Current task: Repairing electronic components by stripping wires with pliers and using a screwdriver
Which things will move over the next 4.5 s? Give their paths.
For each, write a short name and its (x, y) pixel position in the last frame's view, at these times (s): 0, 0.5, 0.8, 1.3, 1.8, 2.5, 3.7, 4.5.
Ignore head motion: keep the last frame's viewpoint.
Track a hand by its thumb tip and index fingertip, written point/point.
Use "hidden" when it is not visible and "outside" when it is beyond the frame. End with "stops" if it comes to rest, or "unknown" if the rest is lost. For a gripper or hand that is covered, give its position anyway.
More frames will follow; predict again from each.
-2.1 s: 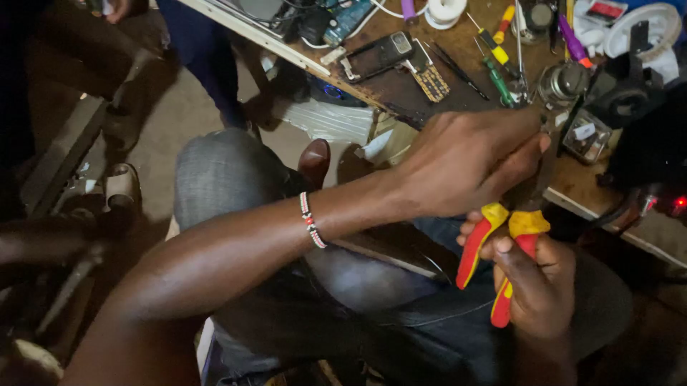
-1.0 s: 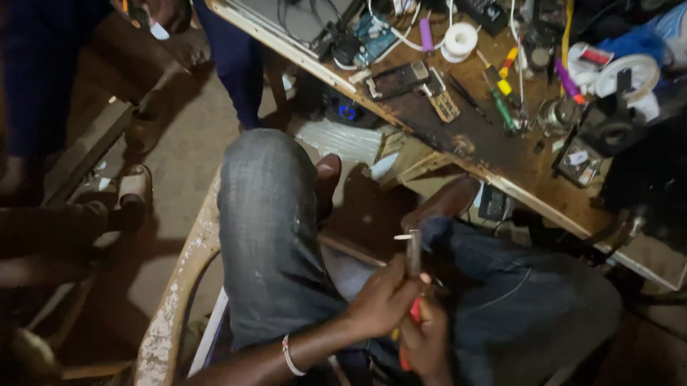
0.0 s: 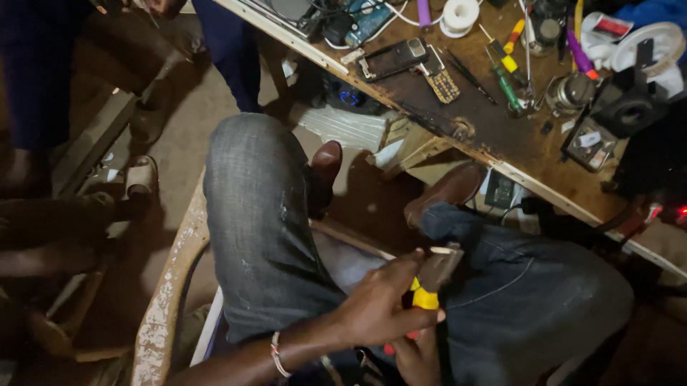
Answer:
red and yellow pliers: (427, 293) (439, 283) (436, 296) (433, 276) (429, 275) (431, 277) (431, 289) (425, 280)
metal nail clipper: (528, 98) (528, 98) (528, 98) hidden hidden (513, 98) (399, 220) (390, 231)
short white wire piece: (440, 250) (456, 239) (456, 239) (455, 238) (445, 237) (454, 233) (436, 240) (415, 228)
left hand: (438, 317)/(423, 285) (446, 223)/(422, 233) (483, 236)/(459, 246) (545, 131)/(534, 109) (539, 100)/(566, 94) (517, 81)/(525, 73) (388, 220)/(405, 223) (382, 230)/(406, 213)
right hand: (388, 325)/(408, 287) (400, 308)/(408, 286) (396, 316)/(397, 313) (393, 305)/(406, 272) (399, 303)/(403, 271) (397, 306)/(407, 272) (396, 303)/(416, 264) (403, 288)/(445, 267)

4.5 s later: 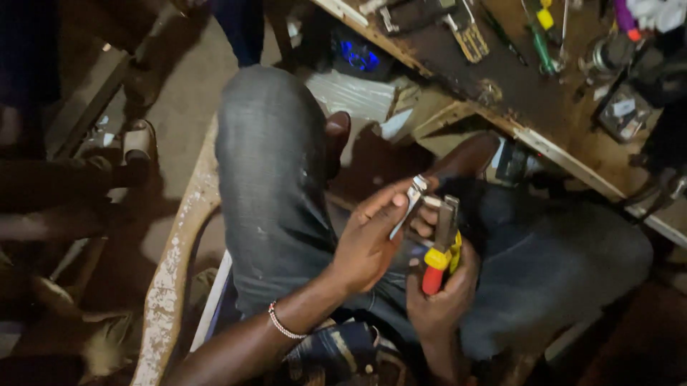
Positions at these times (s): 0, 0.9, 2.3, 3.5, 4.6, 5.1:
red and yellow pliers: (441, 254) (456, 260) (449, 257) (445, 255) (440, 255) (431, 254)
metal nail clipper: (409, 204) (426, 207) (425, 202) (423, 197) (413, 197) (409, 194)
short white wire piece: (433, 202) (451, 209) (443, 208) (438, 200) (424, 202) (413, 205)
left hand: (406, 201)/(430, 184) (418, 213)/(439, 182) (421, 218)/(438, 184) (422, 210)/(437, 176) (404, 183)/(417, 210) (403, 186)/(401, 222)

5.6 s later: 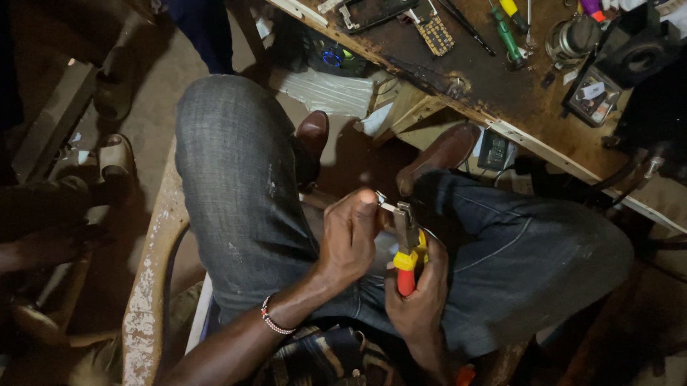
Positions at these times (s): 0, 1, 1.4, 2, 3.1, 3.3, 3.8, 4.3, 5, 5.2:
red and yellow pliers: (408, 255) (415, 238) (447, 237) (479, 218) (475, 203) (469, 203) (486, 204) (468, 210) (459, 208) (465, 211)
metal nail clipper: (378, 199) (375, 195) (383, 198) (413, 219) (421, 218) (418, 218) (408, 219) (402, 219) (411, 216) (410, 215)
short white wire piece: (389, 207) (387, 202) (392, 208) (422, 225) (431, 222) (426, 222) (432, 219) (421, 218) stops
left hand: (368, 197)/(371, 229) (364, 189)/(378, 222) (370, 189)/(387, 230) (405, 213)/(401, 240) (424, 238)/(430, 201) (418, 237)/(428, 204) (401, 222)/(419, 212) (389, 218)/(406, 202) (400, 226)/(409, 207) (398, 222)/(410, 206)
right hand: (395, 269)/(428, 236) (393, 279)/(400, 246) (411, 261)/(415, 246) (434, 234)/(457, 215) (433, 223)/(472, 199) (433, 224)/(462, 202) (437, 222)/(476, 197) (431, 224)/(474, 202) (434, 221)/(482, 200) (435, 224)/(481, 204)

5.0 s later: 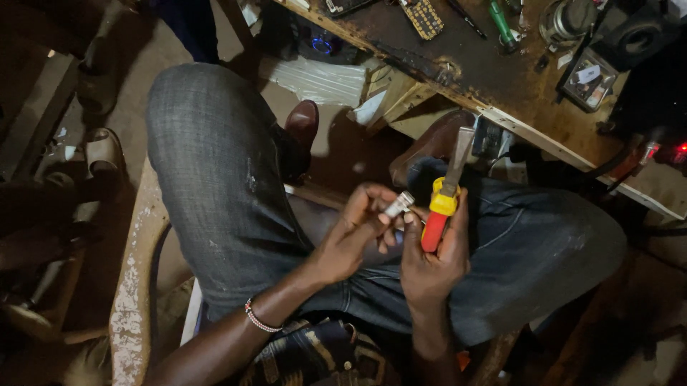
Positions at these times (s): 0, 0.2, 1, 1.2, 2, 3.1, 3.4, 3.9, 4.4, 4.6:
red and yellow pliers: (444, 198) (450, 201) (455, 195) (447, 192) (440, 189) (440, 186) (438, 185) (422, 182) stops
metal nail clipper: (396, 207) (395, 206) (394, 206) (392, 205) (392, 210) (390, 210) (388, 214) (378, 212) (383, 209) (385, 210)
short white wire piece: (406, 210) (408, 210) (407, 206) (403, 208) (402, 212) (403, 209) (401, 210) (388, 210) (393, 212) (395, 211)
right hand: (419, 212)/(468, 190) (420, 215)/(467, 194) (421, 210)/(457, 188) (416, 213)/(459, 188) (412, 211)/(450, 187) (403, 215)/(442, 186) (402, 215)/(440, 187) (385, 220)/(422, 185) (395, 216)/(434, 188) (398, 216)/(435, 188)

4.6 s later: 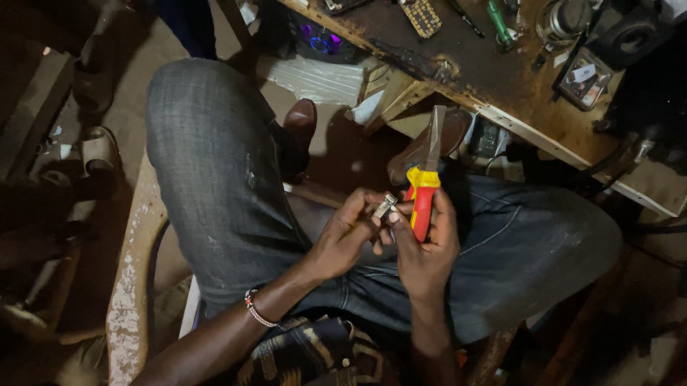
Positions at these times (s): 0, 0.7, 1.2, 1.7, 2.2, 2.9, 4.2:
red and yellow pliers: (425, 179) (423, 180) (408, 180) (418, 204) (367, 209) (369, 215) (370, 221)
metal nail clipper: (383, 207) (383, 207) (373, 207) (360, 163) (338, 135) (344, 142) (347, 147)
short white wire piece: (393, 208) (389, 212) (378, 214) (369, 173) (349, 144) (353, 151) (352, 155)
left hand: (377, 222)/(390, 201) (374, 204)/(388, 218) (362, 199)/(369, 233) (340, 153)/(358, 188) (320, 134)/(328, 161) (328, 142)/(338, 158) (334, 146)/(339, 160)
right hand: (396, 213)/(432, 185) (393, 218)/(429, 187) (378, 222)/(413, 188) (388, 262)/(401, 224) (347, 252)/(351, 225) (354, 252)/(357, 243) (359, 248)/(378, 260)

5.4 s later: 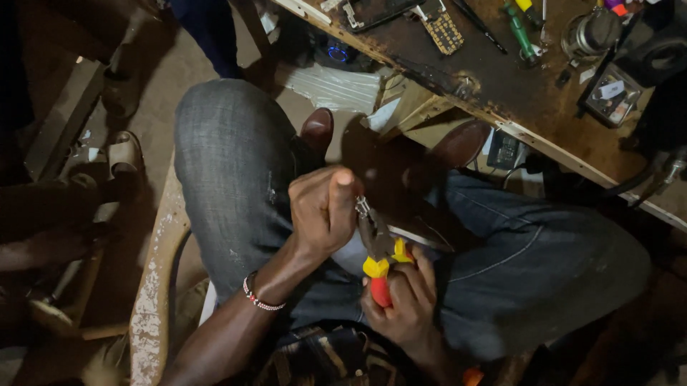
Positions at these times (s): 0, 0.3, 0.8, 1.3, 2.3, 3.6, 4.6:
red and yellow pliers: (381, 258) (376, 268) (376, 284) (381, 291) (386, 271) (379, 278) (531, 127)
metal nail clipper: (360, 202) (359, 205) (361, 211) (365, 215) (373, 203) (364, 205) hidden
left hand: (344, 177)/(349, 208) (344, 180)/(351, 209) (352, 183)/(358, 213) (359, 185)/(365, 216) (369, 172)/(345, 209) (355, 174)/(356, 211) outside/(437, 13)
right hand: (373, 281)/(376, 288) (361, 294)/(384, 308) (368, 334)/(374, 328) (408, 356)/(405, 342) (373, 300)/(393, 308) (384, 337)/(356, 316) (576, 203)/(515, 169)

